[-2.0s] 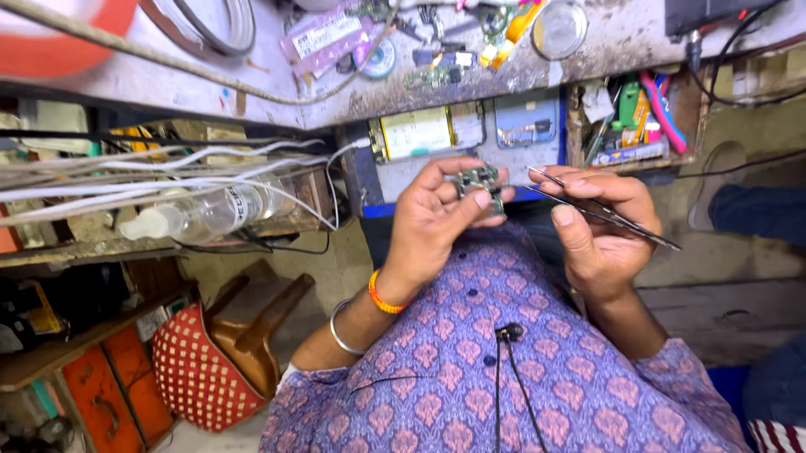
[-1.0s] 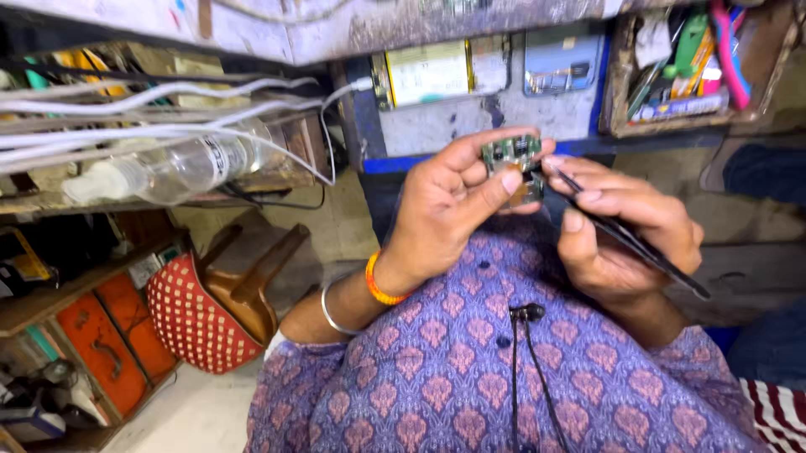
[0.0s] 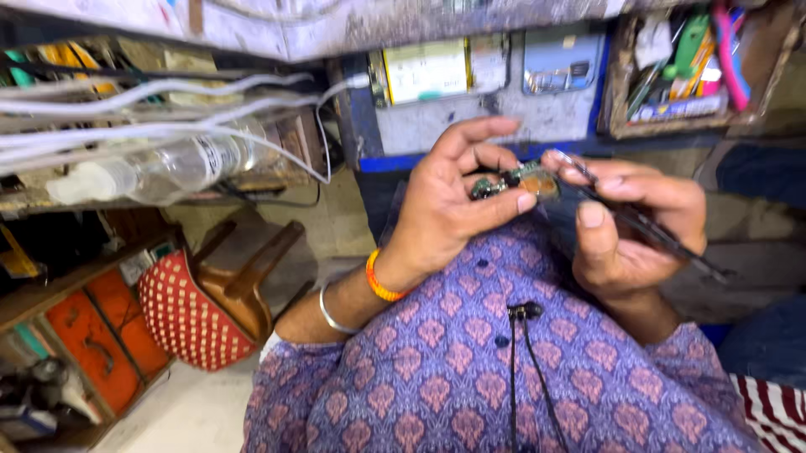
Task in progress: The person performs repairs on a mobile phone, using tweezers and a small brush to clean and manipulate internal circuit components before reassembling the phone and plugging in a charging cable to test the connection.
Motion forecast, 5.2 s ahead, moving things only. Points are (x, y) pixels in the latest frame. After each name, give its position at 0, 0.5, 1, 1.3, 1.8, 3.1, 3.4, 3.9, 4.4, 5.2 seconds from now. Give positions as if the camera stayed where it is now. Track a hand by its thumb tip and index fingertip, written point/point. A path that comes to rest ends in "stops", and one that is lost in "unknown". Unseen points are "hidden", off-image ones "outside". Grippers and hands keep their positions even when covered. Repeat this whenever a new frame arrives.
small green circuit board: (515, 184) (499, 167) (500, 168) (497, 165) (498, 165) (494, 168) (495, 166) (495, 168) (500, 167) (510, 179)
black tweezers: (645, 220) (629, 226) (611, 234) (597, 240) (592, 236) (583, 237) (584, 233) (586, 236) (605, 233) (612, 244)
left hand: (523, 203)/(510, 130) (503, 178)/(503, 135) (504, 182)/(510, 139) (498, 177)/(504, 135) (497, 174)/(506, 135) (493, 178)/(500, 137) (493, 178)/(501, 138) (495, 178)/(502, 138) (499, 178)/(505, 136) (514, 196)/(506, 154)
right hand: (591, 206)/(625, 182) (580, 211)/(614, 192) (565, 216)/(593, 195) (545, 218)/(571, 199) (540, 210)/(565, 194) (533, 204)/(553, 197) (538, 197)/(557, 193) (534, 203)/(556, 194) (551, 207)/(573, 194) (568, 221)/(600, 206)

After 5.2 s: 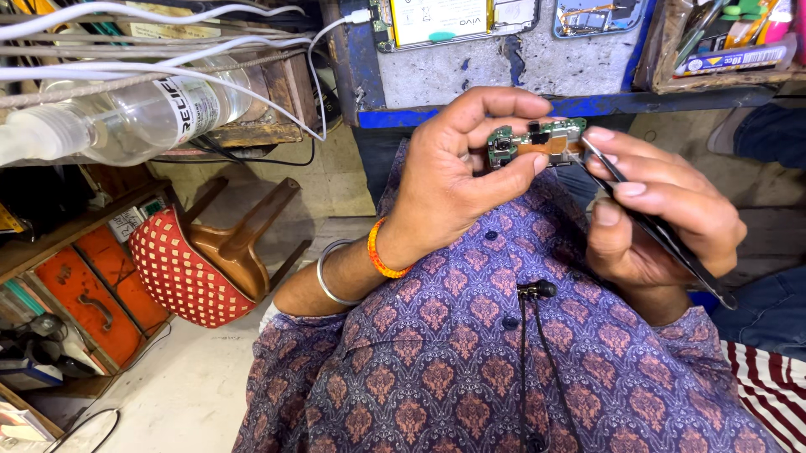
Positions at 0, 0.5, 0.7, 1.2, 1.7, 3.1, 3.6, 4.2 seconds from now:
small green circuit board: (536, 142) (531, 132) (524, 133) (526, 140) (523, 141) (519, 141) (519, 143) (490, 135)
black tweezers: (655, 224) (642, 212) (639, 212) (638, 206) (633, 204) (630, 202) (634, 205) (747, 153)
left hand: (539, 163)/(534, 112) (513, 139)/(536, 96) (530, 137)/(540, 104) (533, 144)/(541, 104) (528, 144)/(540, 111) (524, 144)/(534, 109) (526, 145)/(536, 109) (497, 138)/(488, 105)
right hand: (604, 195)/(643, 179) (592, 194)/(627, 170) (590, 194)/(624, 167) (585, 180)/(616, 161) (578, 166)/(607, 153) (571, 165)/(603, 153) (574, 165)/(603, 155) (673, 125)/(716, 115)

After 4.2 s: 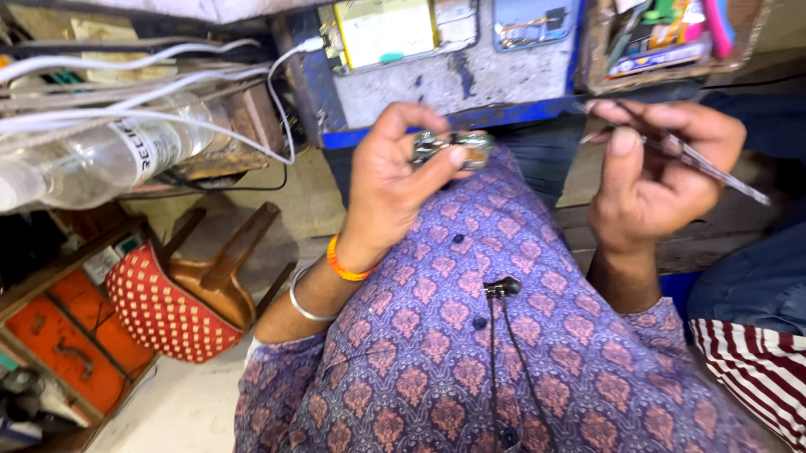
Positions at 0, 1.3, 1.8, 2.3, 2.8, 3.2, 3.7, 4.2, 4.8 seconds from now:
small green circuit board: (451, 148) (437, 103) (443, 99) stops
green-handled pick tool: hidden hidden (588, 146) (579, 127) (570, 127) (565, 131) (563, 134) (558, 135) (557, 134)
left hand: (457, 151)/(446, 121) (442, 115)/(434, 86) (442, 112)/(438, 79) (447, 114)/(443, 76) (445, 117)/(447, 77) stops
right hand: (614, 129)/(650, 118) (735, 73)/(744, 57) (612, 141)/(591, 128) (567, 121)/(577, 108) (535, 117)/(553, 101) (526, 122)/(534, 111) (519, 125)/(526, 117) (513, 125)/(521, 116) (512, 126)/(520, 116)

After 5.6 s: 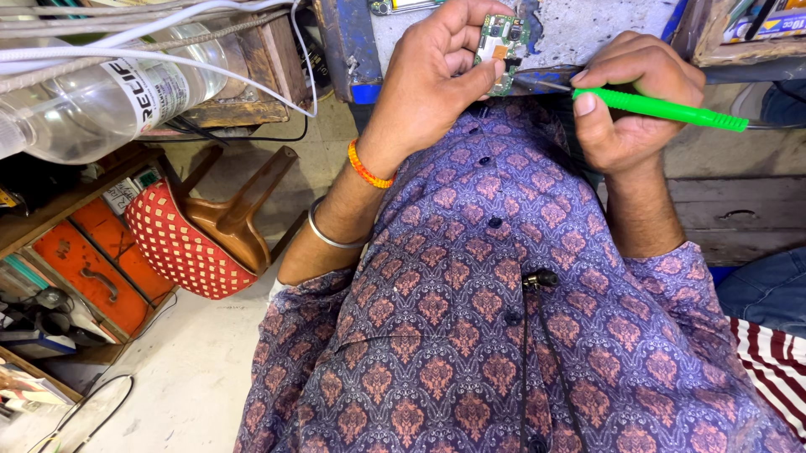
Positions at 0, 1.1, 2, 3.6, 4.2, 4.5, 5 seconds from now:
small green circuit board: (500, 52) (501, 51) (501, 53) (505, 26) (512, 57) (530, 83) (545, 90)
pink toothbrush: hidden hidden hidden outside outside outside (727, 123)
left hand: (500, 64)/(509, 12) (497, 65)/(507, 13) (498, 67)/(508, 14) (505, 45)/outside (509, 69)/(513, 11) (523, 99)/(534, 28) (537, 116)/(548, 38)
right hand: (581, 89)/(592, 76) (579, 89)/(590, 76) (580, 90)/(592, 78) outside outside outside (727, 138)/(733, 120)

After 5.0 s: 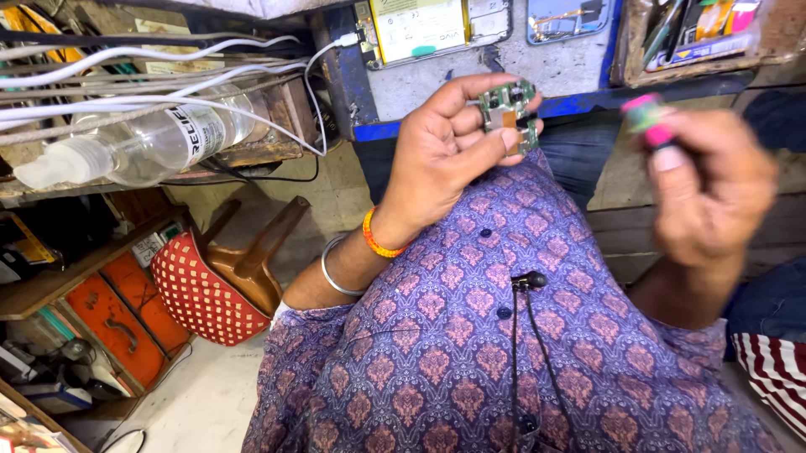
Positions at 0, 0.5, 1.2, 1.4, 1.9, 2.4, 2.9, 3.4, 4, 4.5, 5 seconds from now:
small green circuit board: (511, 116) (504, 118) (519, 121) (526, 129) (522, 126) (514, 149) (514, 154) (507, 159) (509, 141) (483, 112) (513, 138)
pink toothbrush: (657, 131) (648, 123) (609, 134) (628, 121) (614, 110) (651, 151) (596, 146) (622, 138) (711, 75) (599, 97) (626, 137)
left hand: (507, 136)/(509, 78) (523, 119)/(533, 80) (522, 130)/(540, 85) (530, 140)/(550, 93) (531, 142)/(550, 103) (533, 165)/(545, 136) (521, 169)/(548, 125) (522, 168)/(546, 132) (521, 151)/(525, 126) (486, 115)/(499, 80) (511, 145)/(535, 114)
right hand: (662, 143)/(666, 130) (614, 138)/(634, 97) (594, 130)/(605, 118) (594, 128)/(585, 116) (595, 127)/(579, 122) (626, 158)/(645, 140) (590, 161)/(566, 151) (594, 157)/(567, 142) (689, 92)/(690, 62) (593, 101)/(596, 80) (599, 140)/(586, 131)

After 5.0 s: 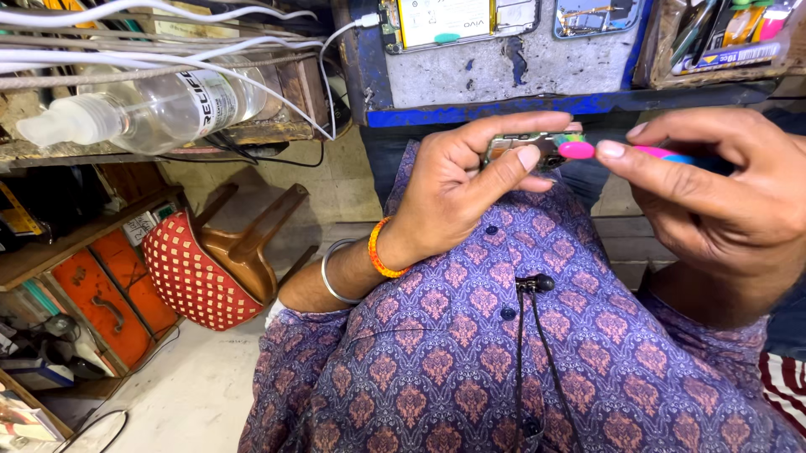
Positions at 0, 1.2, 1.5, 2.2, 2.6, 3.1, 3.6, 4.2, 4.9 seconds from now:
small green circuit board: (531, 148) (532, 163) (535, 141) (522, 127) (535, 138) (522, 155) (527, 150) (547, 151) (542, 167)
pink toothbrush: (649, 154) (784, 118) (729, 148) (631, 207) (698, 163) (616, 151) (638, 144) (682, 146) (642, 135)
left hand: (529, 155)/(554, 125) (543, 171)/(549, 147) (544, 158)/(548, 149) (563, 188)/(544, 95) (538, 151)/(556, 116) (550, 163)/(566, 126) (543, 163)/(562, 124) (553, 170)/(575, 126) (550, 176)/(577, 135)
right hand: (618, 156)/(608, 145) (706, 164)/(724, 129) (721, 165)/(713, 146) (556, 195)/(560, 161) (623, 153)/(649, 135) (594, 153)/(584, 144) (610, 149)/(586, 126) (648, 161)/(657, 150) (614, 146)/(600, 147)

